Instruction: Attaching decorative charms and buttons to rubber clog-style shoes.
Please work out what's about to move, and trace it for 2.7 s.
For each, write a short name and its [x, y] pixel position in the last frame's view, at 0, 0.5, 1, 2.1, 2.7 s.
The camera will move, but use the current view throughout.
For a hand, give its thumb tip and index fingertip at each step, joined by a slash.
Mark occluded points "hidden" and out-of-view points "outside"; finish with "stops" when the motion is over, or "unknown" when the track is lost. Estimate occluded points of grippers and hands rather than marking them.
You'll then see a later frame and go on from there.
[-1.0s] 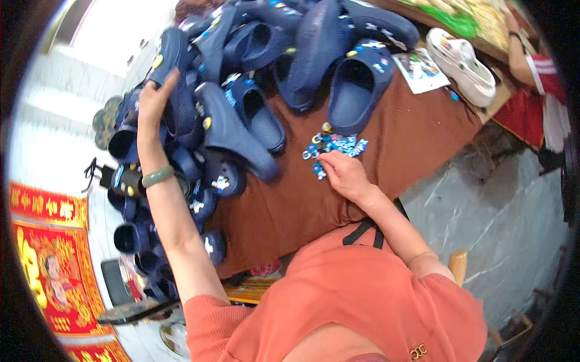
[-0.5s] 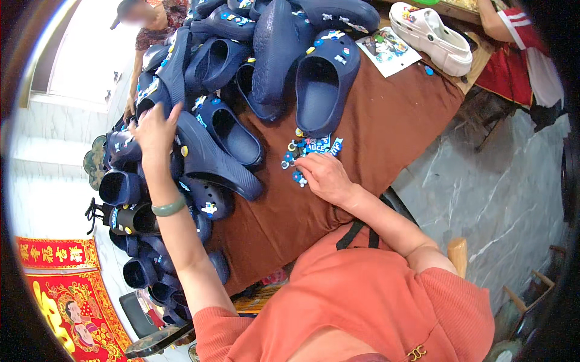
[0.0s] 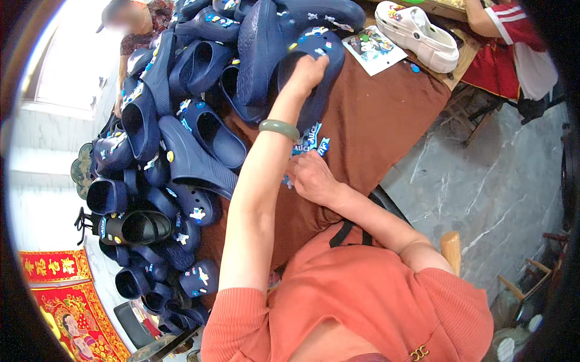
navy blue clog with cartoon charms: [314, 80] [247, 169] [259, 233] [268, 227] [265, 229]
left hand: [329, 57]/[318, 62] [218, 210]/[228, 185] [264, 258]/[270, 243] [254, 203]/[273, 197] [242, 200]/[272, 190]
right hand: [290, 175]/[285, 171] [282, 199]/[267, 185] [297, 167]/[287, 157] [284, 192]/[281, 187] [260, 203]/[253, 193]

